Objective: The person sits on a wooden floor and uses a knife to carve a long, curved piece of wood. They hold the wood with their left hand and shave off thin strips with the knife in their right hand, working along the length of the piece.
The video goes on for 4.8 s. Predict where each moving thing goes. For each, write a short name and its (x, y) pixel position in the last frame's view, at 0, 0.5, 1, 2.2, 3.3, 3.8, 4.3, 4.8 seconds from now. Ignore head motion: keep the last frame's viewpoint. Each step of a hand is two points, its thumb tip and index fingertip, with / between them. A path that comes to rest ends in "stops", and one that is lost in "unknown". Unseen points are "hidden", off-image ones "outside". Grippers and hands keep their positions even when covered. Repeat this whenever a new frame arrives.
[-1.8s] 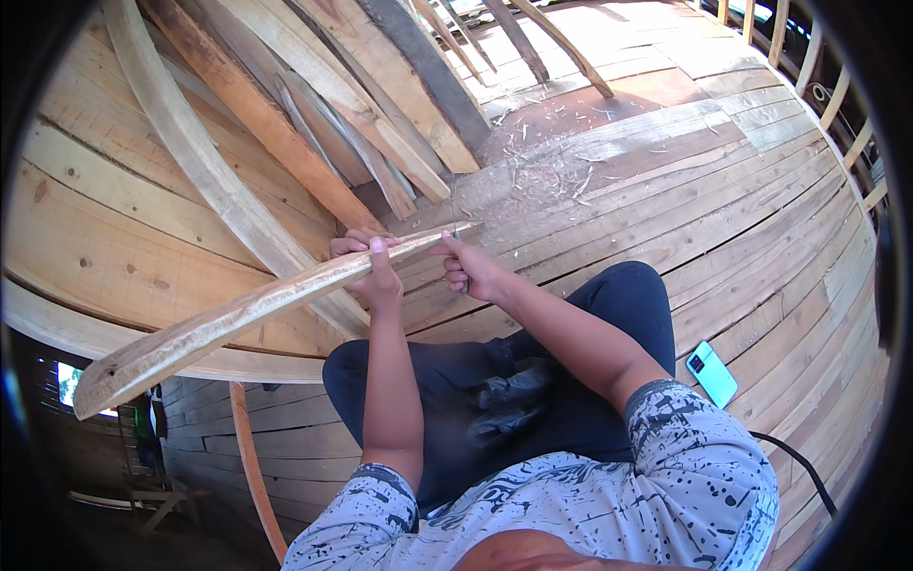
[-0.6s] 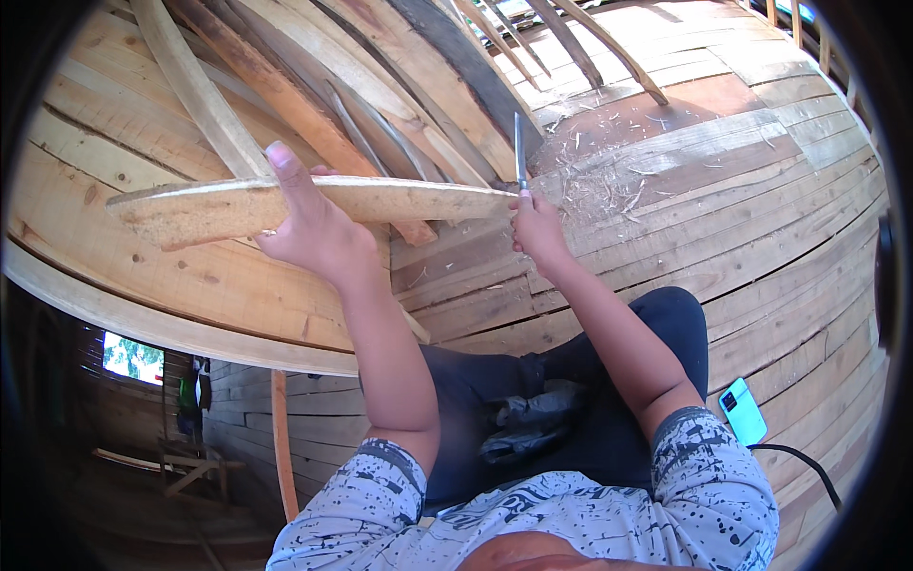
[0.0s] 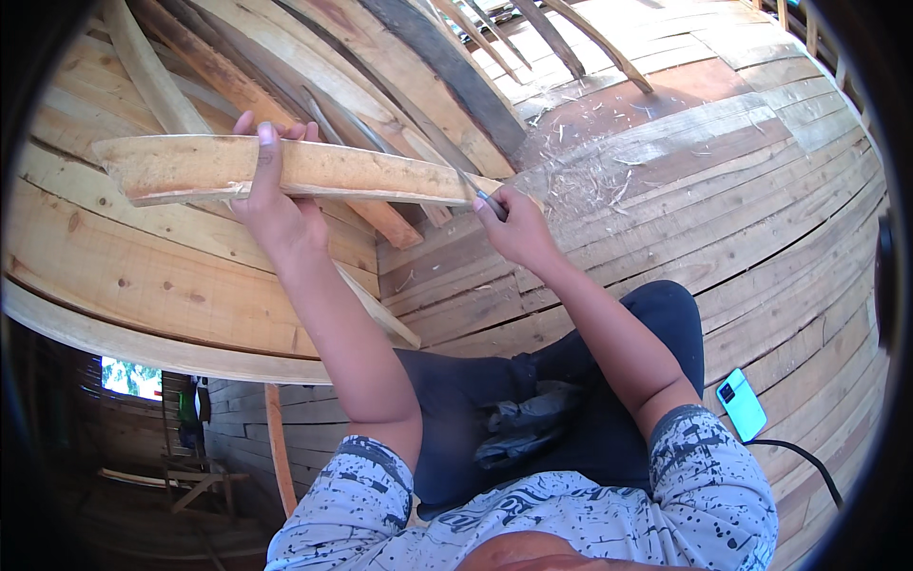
long curved piece of wood: (314, 170) (335, 243) (326, 242) (309, 227) (308, 310) (338, 279) (345, 276) (354, 274)
carving knife: (479, 194) (451, 214) (476, 207) (434, 187) (473, 214) (451, 213) (459, 218) (444, 225)
left hand: (266, 132)/(252, 125) (232, 249)/(271, 227) (235, 233)/(270, 232) (299, 196)/(300, 193) (290, 304)/(311, 288) (281, 301)/(316, 282) (277, 310)/(309, 286) (274, 305)/(312, 287)
right hand: (481, 203)/(493, 214) (471, 225)/(479, 236) (473, 221)/(482, 233) (449, 194)/(464, 204) (483, 224)/(499, 233) (459, 227)/(474, 232) (465, 228)/(480, 234) (450, 238)/(466, 239)

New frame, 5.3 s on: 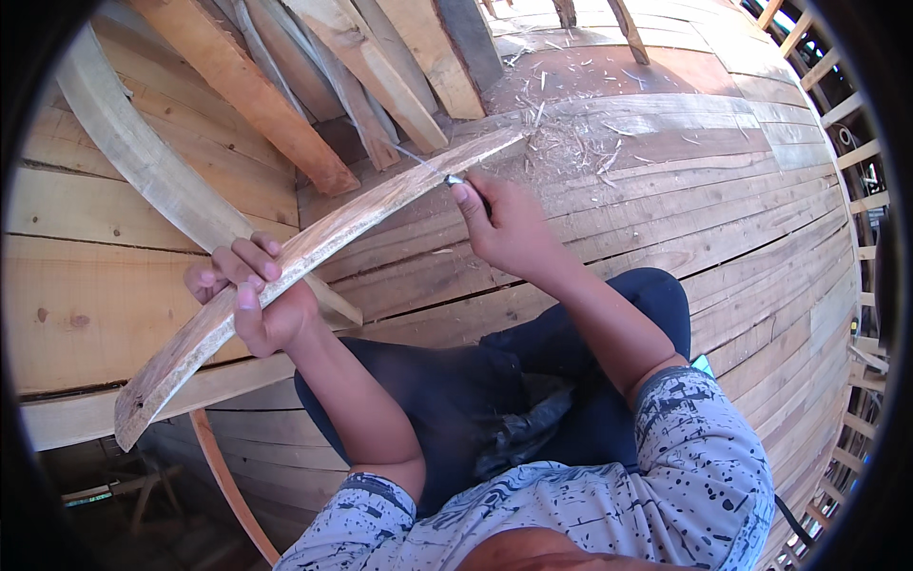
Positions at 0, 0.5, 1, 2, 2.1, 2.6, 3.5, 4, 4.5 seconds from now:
long curved piece of wood: (307, 250) (332, 240) (335, 273) (366, 293) (364, 275) (373, 292) (374, 299) (330, 244) (362, 265)
carving knife: (444, 174) (482, 167) (441, 184) (434, 176) (507, 159) (434, 179) (462, 182) (472, 153) (515, 144)
left hand: (237, 284)/(213, 262) (241, 281)/(225, 261) (233, 346)/(220, 324) (275, 369)/(239, 351) (276, 363)/(242, 344) (309, 401)/(276, 378) (326, 402)/(278, 368) (217, 297)/(220, 280) (243, 314)/(258, 308)
right hand: (451, 194)/(470, 208) (497, 185)/(510, 200) (457, 201)/(469, 212) (478, 171)/(482, 194) (504, 159)/(505, 184) (482, 176)/(491, 199) (489, 179)/(501, 205) (478, 167)/(487, 190) (513, 154)/(515, 180)

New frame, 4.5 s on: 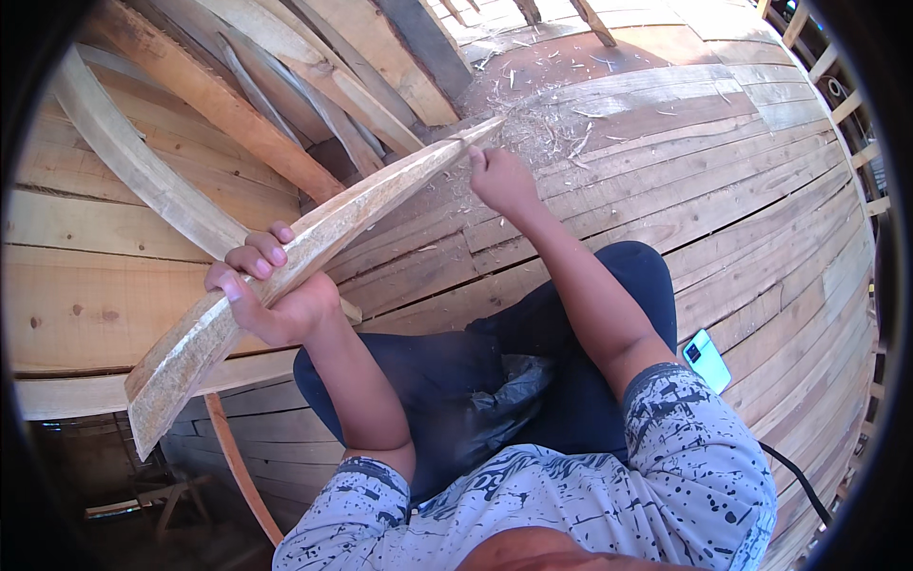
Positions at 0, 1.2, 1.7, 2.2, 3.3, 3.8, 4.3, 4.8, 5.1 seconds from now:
long curved piece of wood: (307, 248) (263, 281) (295, 247) (308, 244) (295, 237) (303, 240) (304, 233) (299, 240) (298, 243)
carving knife: (465, 143) (423, 165) (469, 139) (422, 173) (416, 163) (416, 166) (456, 146) (445, 151) (427, 164)
left hand: (223, 284)/(236, 283) (229, 286)/(236, 286) (219, 296)/(228, 293) (226, 329)/(228, 311) (201, 280)/(218, 279) (203, 288)/(219, 285) (204, 288)/(217, 284) (207, 297)/(219, 291) (209, 297)/(222, 294)
right hand: (462, 151)/(472, 176) (443, 167)/(459, 186) (463, 150)/(475, 172) (446, 168)/(461, 191) (418, 173)/(435, 191) (439, 158)/(453, 178) (454, 152)/(465, 174) (464, 152)/(474, 171) (448, 163)/(461, 182)

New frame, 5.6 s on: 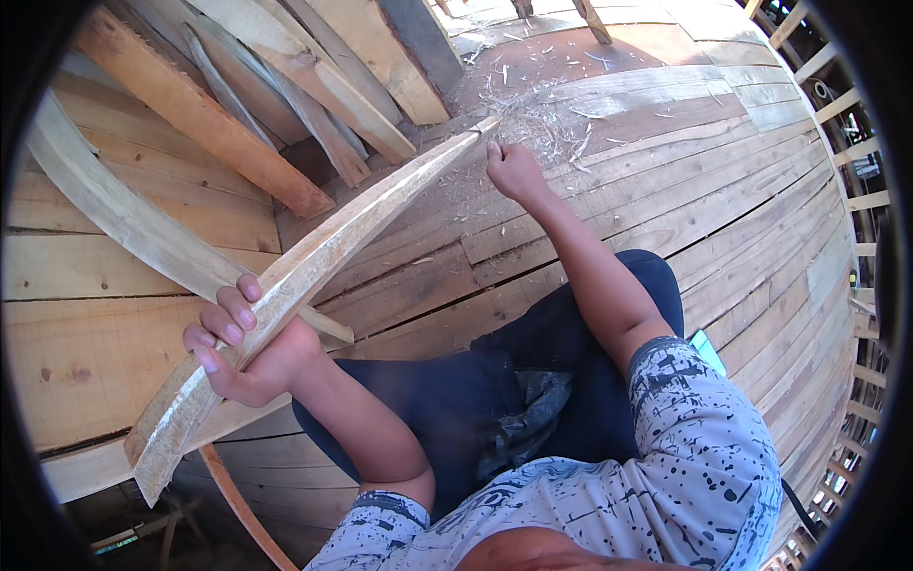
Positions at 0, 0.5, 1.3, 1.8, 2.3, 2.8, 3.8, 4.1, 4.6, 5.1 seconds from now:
long curved piece of wood: (295, 276) (290, 287) (276, 294) (281, 336) (345, 330) (326, 312) (311, 302) (309, 300) (342, 294) (334, 277)
carving knife: (484, 136) (421, 172) (471, 142) (467, 145) (485, 147) (489, 142) (475, 138) (473, 134) (483, 131) (480, 129)
left hand: (195, 359)/(211, 348) (195, 365)/(211, 355) (200, 336)/(210, 329) (220, 376)/(220, 362) (257, 399)/(249, 385) (224, 384)/(231, 374) (222, 377)/(224, 365) (219, 375)/(221, 363) (255, 374)/(260, 364) (235, 379)/(244, 364)
right hand: (477, 147)/(484, 169) (444, 168)/(455, 190) (487, 149)/(496, 165) (481, 160)/(482, 172) (483, 159)/(487, 187) (485, 154)/(484, 178) (475, 141)/(494, 173) (477, 143)/(489, 174) (488, 139)/(492, 169) (481, 135)/(499, 169)

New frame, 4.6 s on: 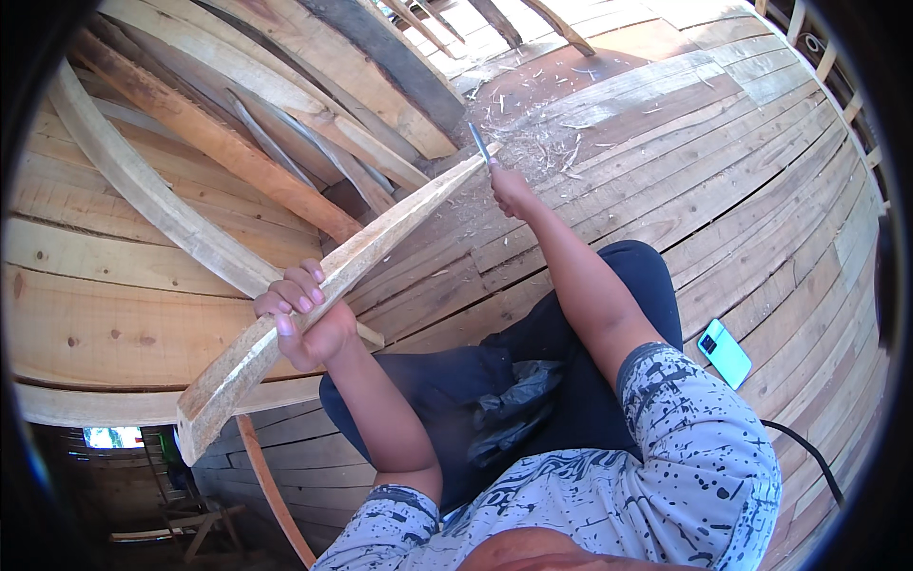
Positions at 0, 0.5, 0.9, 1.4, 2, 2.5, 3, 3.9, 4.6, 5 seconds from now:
carving knife: (485, 154) (480, 153) (478, 158) (472, 160) (464, 158) (454, 166) (471, 159) stops
left hand: (279, 318)/(283, 314) (267, 327)/(275, 319) (262, 329)/(266, 317) stops
right hand: (490, 161)/(497, 187) (482, 158)/(501, 186) (481, 160)/(500, 183) (484, 166)/(495, 192) (471, 164)/(494, 192) (467, 168)/(487, 193) (481, 169)/(488, 196) (477, 167)/(493, 191) (478, 162)/(491, 187) (472, 162)/(496, 187)

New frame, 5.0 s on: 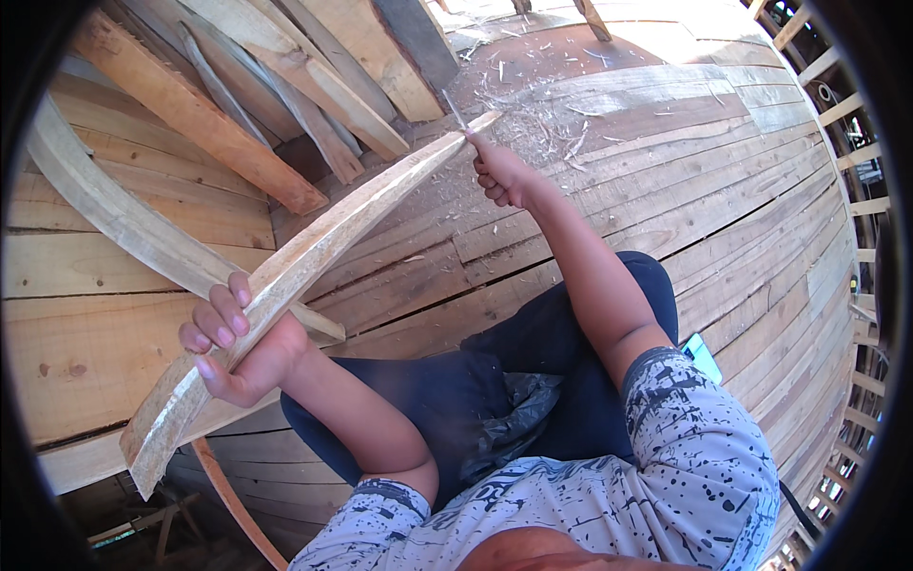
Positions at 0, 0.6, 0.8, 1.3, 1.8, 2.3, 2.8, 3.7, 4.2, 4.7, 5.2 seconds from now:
long curved piece of wood: (291, 271) (290, 268) (289, 268) (290, 271) (280, 283) (303, 307) (319, 314) (320, 317) (313, 317) (311, 313) (307, 301)
carving knife: (464, 127) (466, 122) (472, 121) (462, 124) (439, 126) (482, 125) (468, 137) (476, 134) stops
left hand: (197, 363)/(204, 348) (195, 360)/(201, 345) (198, 361)/(202, 346) (201, 368)/(205, 350) (199, 347)/(207, 334) (244, 350)/(242, 337) (263, 387)/(258, 373) (263, 394)/(259, 376) (262, 390)/(257, 375) (262, 395)/(257, 377) (243, 379)/(242, 361)
right hand: (468, 133)/(493, 166) (468, 125)/(493, 160) (475, 131)/(489, 162) (465, 133)/(488, 167) (450, 135)/(473, 169) (494, 144)/(491, 160) (477, 142)/(481, 171) (485, 143)/(489, 173) stops

